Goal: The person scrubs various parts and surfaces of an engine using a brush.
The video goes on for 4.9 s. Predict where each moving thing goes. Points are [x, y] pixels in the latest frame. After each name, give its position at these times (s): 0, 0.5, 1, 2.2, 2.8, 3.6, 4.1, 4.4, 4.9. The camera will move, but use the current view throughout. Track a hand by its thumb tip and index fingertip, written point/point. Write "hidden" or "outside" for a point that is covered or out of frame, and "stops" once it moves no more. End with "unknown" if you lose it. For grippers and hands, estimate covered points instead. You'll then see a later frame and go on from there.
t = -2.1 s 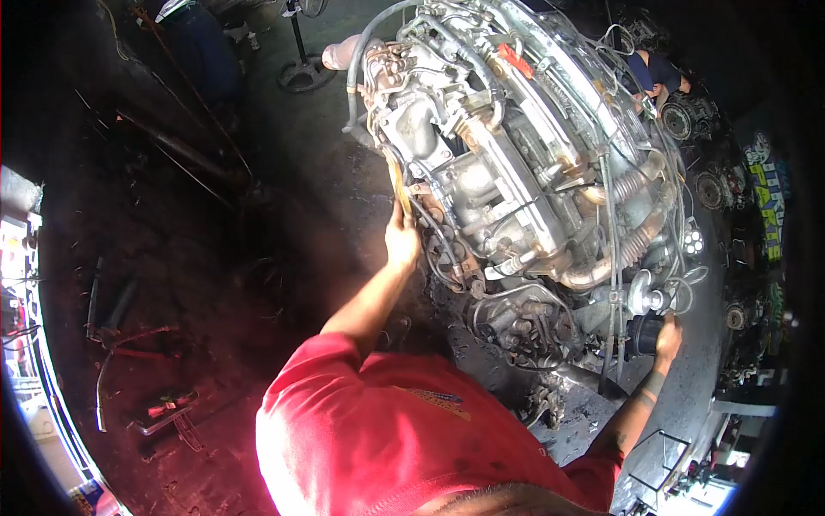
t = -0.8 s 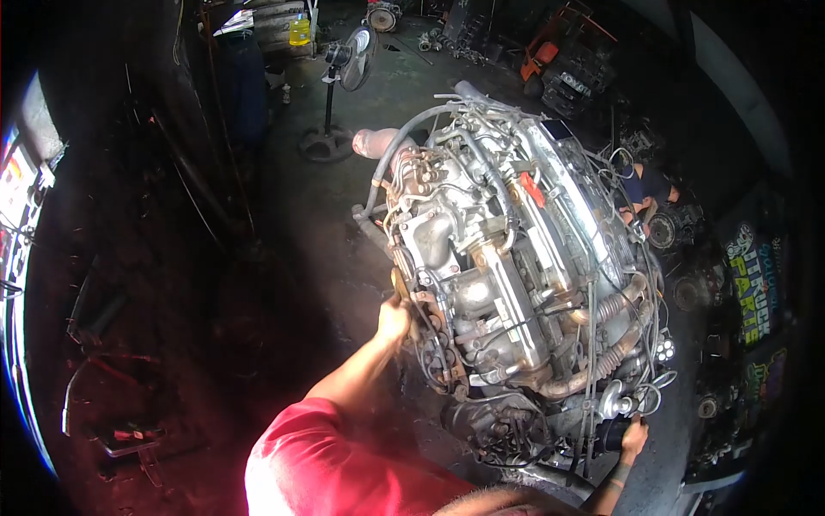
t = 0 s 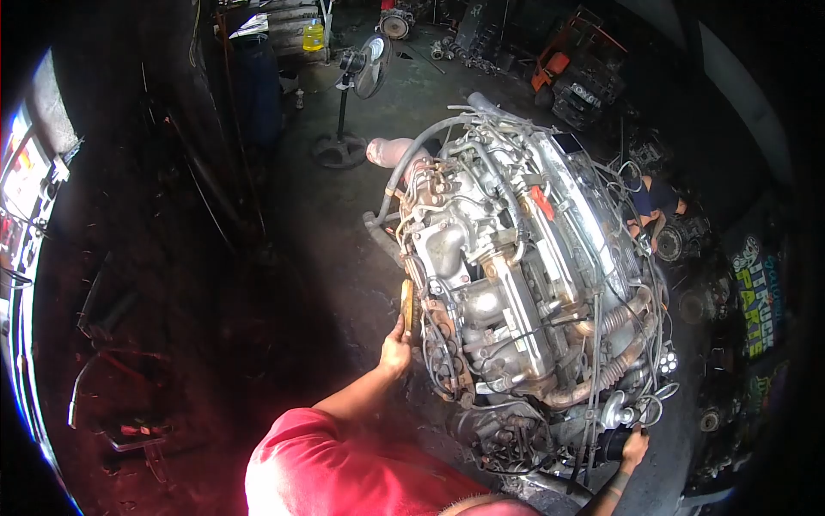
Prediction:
wooden-handled wire brush: [406, 325] [408, 324] [410, 356] [412, 347] [414, 350] [427, 383] [417, 375] [419, 375] [412, 353]
left hand: [407, 331]/[401, 314] [408, 330]/[401, 314] [411, 365]/[403, 348] [412, 348]/[405, 335] [417, 364]/[410, 342] [434, 386]/[420, 371] [420, 372]/[417, 360] [423, 366]/[428, 356] [415, 350]/[420, 345]

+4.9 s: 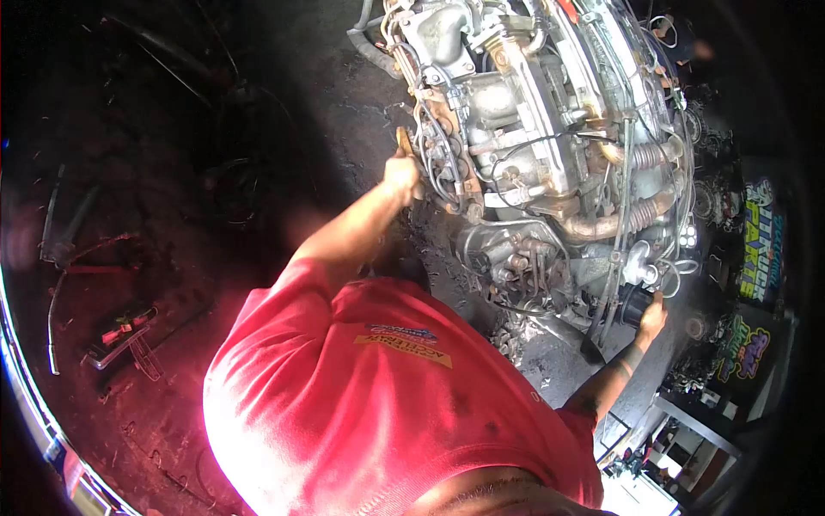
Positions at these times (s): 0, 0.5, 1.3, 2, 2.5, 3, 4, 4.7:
wooden-handled wire brush: [407, 157] [394, 133] [410, 176] [412, 183] [406, 188] [408, 209] [403, 210] [416, 201]
left hand: [411, 152]/[417, 148] [394, 130]/[401, 130] [419, 179]/[420, 177] [413, 165]/[420, 170] [411, 173]/[419, 173] [407, 193]/[414, 194] [398, 208]/[404, 210] [419, 208]/[430, 198]

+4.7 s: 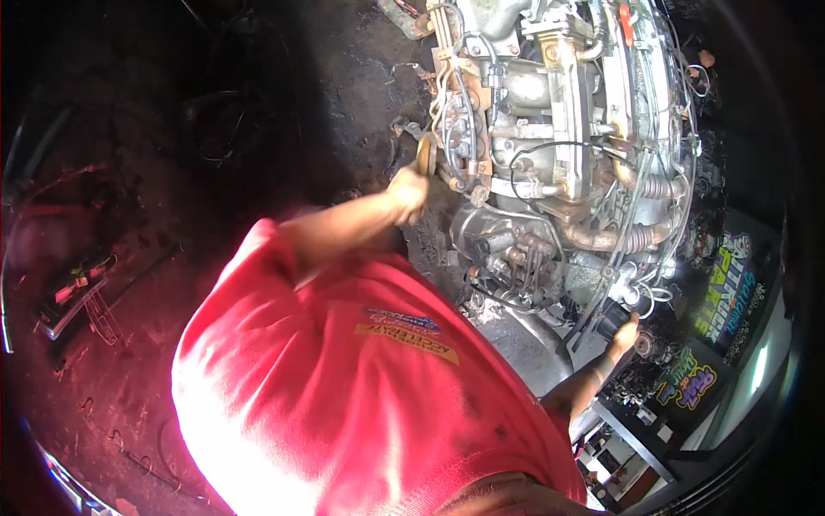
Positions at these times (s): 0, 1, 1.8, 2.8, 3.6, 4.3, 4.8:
wooden-handled wire brush: [423, 170] [446, 218] [448, 229] [445, 182] [435, 105] [446, 55] [442, 44]
left hand: [425, 178]/[438, 170] [457, 227]/[465, 219] [454, 228]/[457, 225] [463, 184]/[468, 180] [444, 109]/[431, 78] [447, 54]/[455, 59] [446, 32]/[452, 36]

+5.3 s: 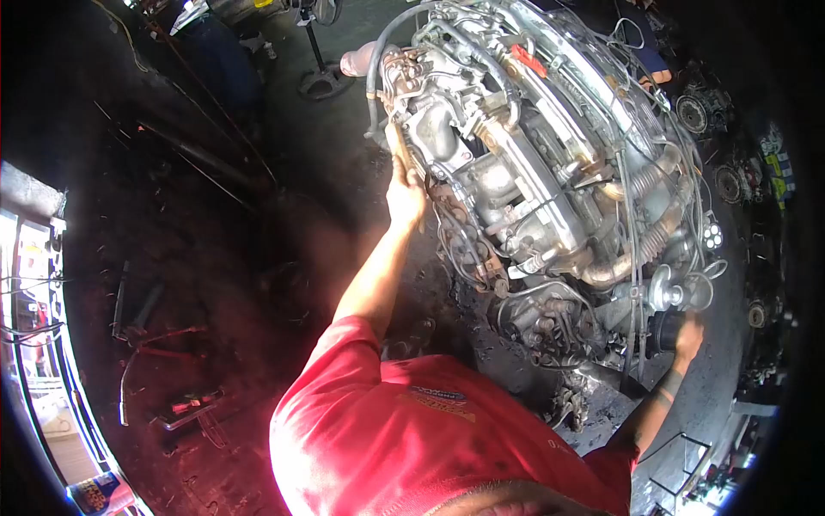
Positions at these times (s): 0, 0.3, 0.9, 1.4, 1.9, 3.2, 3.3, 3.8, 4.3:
wooden-handled wire brush: [406, 168] [419, 171] [405, 196] [410, 200] [408, 211] [416, 204] [407, 196] [412, 193] [424, 214]
left hand: [413, 169]/[394, 154] [424, 163]/[410, 148] [408, 188]/[414, 180] [411, 196]/[414, 188] [412, 209]/[405, 196] [412, 207]/[419, 216] [403, 197]/[410, 209] [410, 194]/[415, 207] [421, 222]/[431, 232]

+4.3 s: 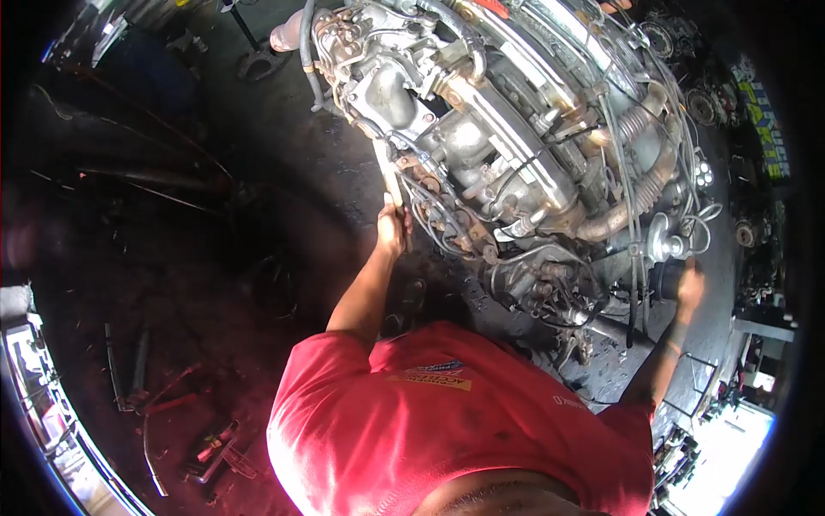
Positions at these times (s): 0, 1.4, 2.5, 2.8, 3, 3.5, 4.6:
wooden-handled wire brush: [392, 187] [373, 174] [407, 164] [387, 178] [418, 167] [373, 195] [409, 218]
left hand: [390, 197]/[403, 206] [373, 183]/[349, 171] [413, 172]/[376, 169] [401, 180]/[364, 170] [420, 178]/[379, 177] [372, 210]/[343, 192] [411, 246]/[406, 219]
right hand: [688, 266]/[692, 252] [687, 248]/[690, 251] stops

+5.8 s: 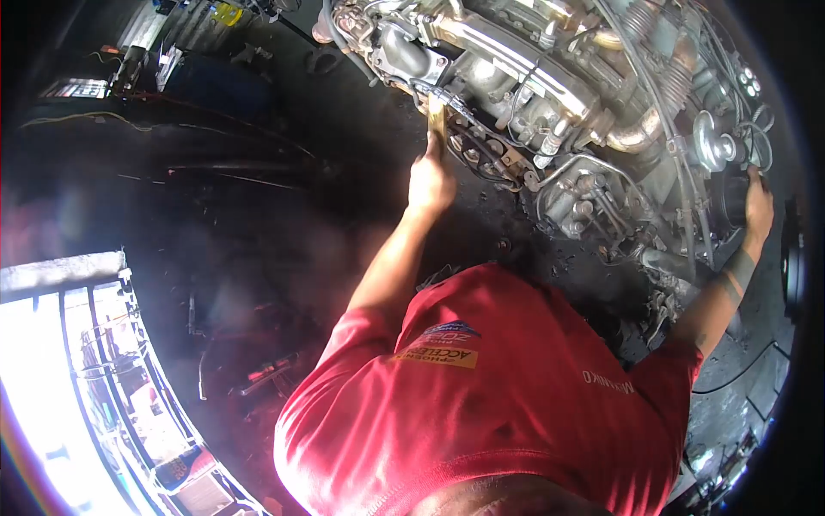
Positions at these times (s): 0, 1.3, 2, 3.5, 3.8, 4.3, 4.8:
wooden-handled wire brush: [436, 135] [423, 152] [421, 108] [473, 140] [492, 148] [467, 144] [489, 141]
left hand: [445, 156]/[430, 130] [404, 179]/[403, 146] [411, 99]/[410, 96] [459, 128]/[453, 126] [482, 137]/[474, 131] [457, 136]/[451, 128] [481, 130]/[463, 122]
right hand: [751, 162]/[757, 171] [754, 160]/[758, 168] [754, 160]/[760, 165] [753, 170]/[755, 189] [754, 169]/[757, 189] [754, 172]/[758, 179] [751, 173]/[753, 196]

